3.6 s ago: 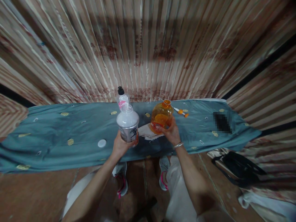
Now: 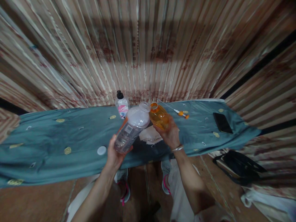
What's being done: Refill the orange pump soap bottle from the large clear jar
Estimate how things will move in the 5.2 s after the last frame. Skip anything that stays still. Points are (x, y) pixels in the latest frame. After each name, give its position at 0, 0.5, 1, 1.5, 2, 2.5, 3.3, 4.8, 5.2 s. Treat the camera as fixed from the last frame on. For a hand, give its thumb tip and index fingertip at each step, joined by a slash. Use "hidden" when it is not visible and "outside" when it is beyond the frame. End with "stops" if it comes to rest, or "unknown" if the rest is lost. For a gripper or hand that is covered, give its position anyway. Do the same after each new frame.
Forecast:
large clear refill bottle: (132, 128) (130, 127) (128, 126) (125, 125) (125, 121) (128, 121) (128, 122) (126, 122) (125, 122)

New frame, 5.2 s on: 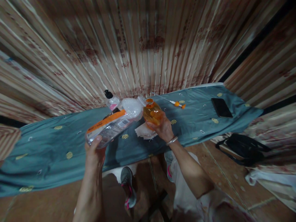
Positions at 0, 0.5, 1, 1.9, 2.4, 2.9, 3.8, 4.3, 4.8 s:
left hand: (103, 134)/(97, 127) (102, 134)/(96, 128) (101, 134)/(94, 127) (100, 136)/(93, 130) stops

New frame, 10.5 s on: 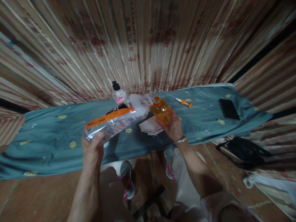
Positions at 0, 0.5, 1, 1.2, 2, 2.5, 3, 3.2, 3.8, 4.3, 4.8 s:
left hand: (104, 131)/(95, 124) (104, 132)/(95, 124) (105, 131)/(96, 124) (104, 131)/(94, 123) (105, 132)/(94, 123) (104, 132)/(94, 124) (105, 131)/(96, 123) (106, 131)/(97, 123) (108, 130)/(101, 125) (107, 130)/(99, 123) (105, 130)/(96, 122)

